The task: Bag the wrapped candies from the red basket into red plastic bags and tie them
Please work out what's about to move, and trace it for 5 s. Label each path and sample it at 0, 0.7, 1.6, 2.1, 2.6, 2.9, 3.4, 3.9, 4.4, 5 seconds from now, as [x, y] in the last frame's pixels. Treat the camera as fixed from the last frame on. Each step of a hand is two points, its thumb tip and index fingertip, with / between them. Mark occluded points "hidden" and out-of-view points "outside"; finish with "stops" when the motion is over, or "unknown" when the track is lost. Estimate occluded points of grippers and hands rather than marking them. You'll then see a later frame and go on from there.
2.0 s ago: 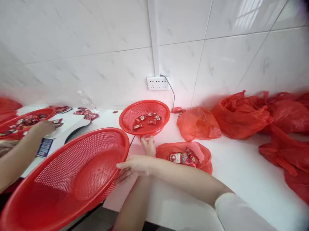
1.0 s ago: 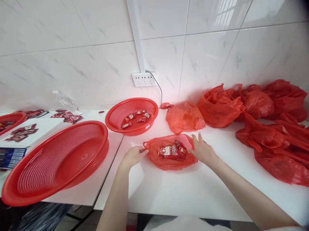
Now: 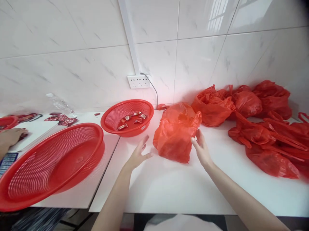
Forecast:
red plastic bag: [175, 140] [166, 146] [167, 139] [169, 144] [170, 160] [169, 151] [166, 141] [163, 145] [166, 153] [165, 151]
left hand: [153, 152]/[149, 135] [165, 150]/[162, 141] [157, 127]/[161, 123] [160, 128]/[160, 132] [175, 145]/[174, 148] [165, 133]/[175, 146] [162, 130]/[168, 130] [164, 144]/[164, 140] [165, 147]/[164, 142] [162, 142]/[163, 139]
right hand: [193, 137]/[196, 128] [173, 150]/[174, 141] [172, 123]/[170, 124] [170, 120]/[170, 128] [164, 141]/[164, 141] [178, 129]/[176, 129] [175, 130]/[175, 132] [170, 140]/[163, 130] [171, 145]/[159, 133] [167, 141]/[165, 141]

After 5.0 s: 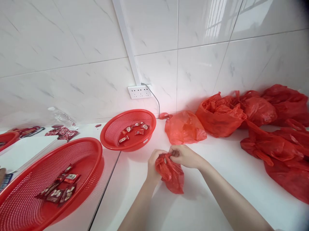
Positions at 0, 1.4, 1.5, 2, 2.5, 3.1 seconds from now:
red plastic bag: [171, 173] [173, 164] [173, 162] [211, 162] outside [297, 139]
left hand: [168, 159]/[168, 156] [153, 147]/[155, 151] [152, 146]/[155, 151] [157, 148]/[156, 151] [159, 149]/[159, 153] [169, 156]/[171, 157]
right hand: [173, 158]/[171, 159] [191, 140]/[191, 141] [179, 149]/[180, 141] [221, 158]/[205, 146] [297, 144]/[308, 137] [193, 137]/[190, 134]

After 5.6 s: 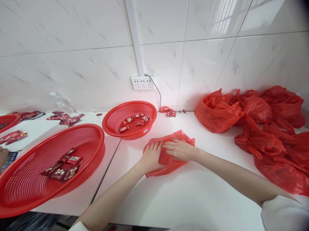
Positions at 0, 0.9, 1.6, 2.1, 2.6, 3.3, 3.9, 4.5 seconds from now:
red plastic mesh basket: [129, 120] [130, 120] [145, 107] [151, 111] [145, 110] [147, 110] [147, 109] [152, 111]
red plastic bag: [169, 154] [164, 149] [166, 155] [166, 155] [166, 155] [170, 150] [167, 153] [167, 153]
bunch of red wrapped candies: [134, 122] [134, 122] [156, 125] [159, 134] [155, 133] stops
left hand: [165, 165]/[163, 143] [132, 130]/[137, 129] [147, 142]/[150, 137] [150, 143]/[154, 137] [146, 142]/[149, 136] [147, 142]/[150, 138] [147, 142]/[149, 137] [149, 142]/[153, 137]
right hand: [171, 157]/[167, 155] [174, 147]/[170, 147] [163, 131]/[162, 121] [166, 147]/[157, 135] [170, 134]/[165, 135] [165, 169]/[165, 170] [168, 131]/[168, 135] [162, 135]/[159, 134]

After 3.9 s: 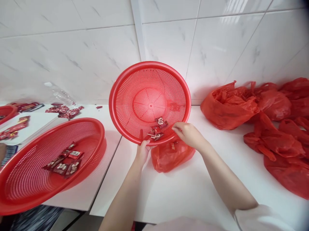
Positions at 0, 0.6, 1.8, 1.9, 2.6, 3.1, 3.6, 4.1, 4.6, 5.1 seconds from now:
red plastic mesh basket: [150, 104] [155, 106] [147, 102] [151, 102] [147, 104] [142, 105] [138, 101] [156, 105] [142, 105] [138, 105]
bunch of red wrapped candies: [158, 129] [160, 130] [177, 150] stops
right hand: [173, 129]/[173, 132] [166, 132]/[163, 131] [174, 126]/[171, 127] [168, 132]/[163, 128] [164, 138]/[159, 134] [175, 128]/[171, 120] [173, 128]/[168, 124] [168, 148]/[161, 139] [170, 140]/[167, 135] [172, 130]/[171, 139]

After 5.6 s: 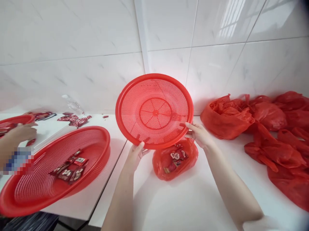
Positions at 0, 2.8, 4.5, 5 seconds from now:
red plastic mesh basket: [154, 112] [56, 169] stops
left hand: [143, 141]/[144, 136] [147, 152]/[145, 157] unknown
right hand: [184, 123]/[181, 122] [147, 155]/[143, 151] unknown

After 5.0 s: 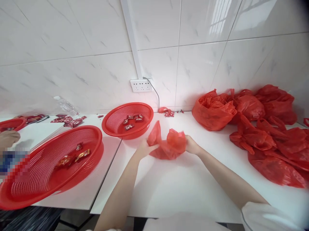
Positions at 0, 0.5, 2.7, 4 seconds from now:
red plastic bag: [167, 144] [162, 134] [161, 136] [160, 144]
left hand: [161, 144]/[159, 138] [144, 123]/[150, 126] [158, 142]/[158, 133] [167, 143]/[165, 138]
right hand: [175, 144]/[172, 137] [175, 120]/[170, 120] [166, 138]/[162, 133] [162, 141]/[158, 138]

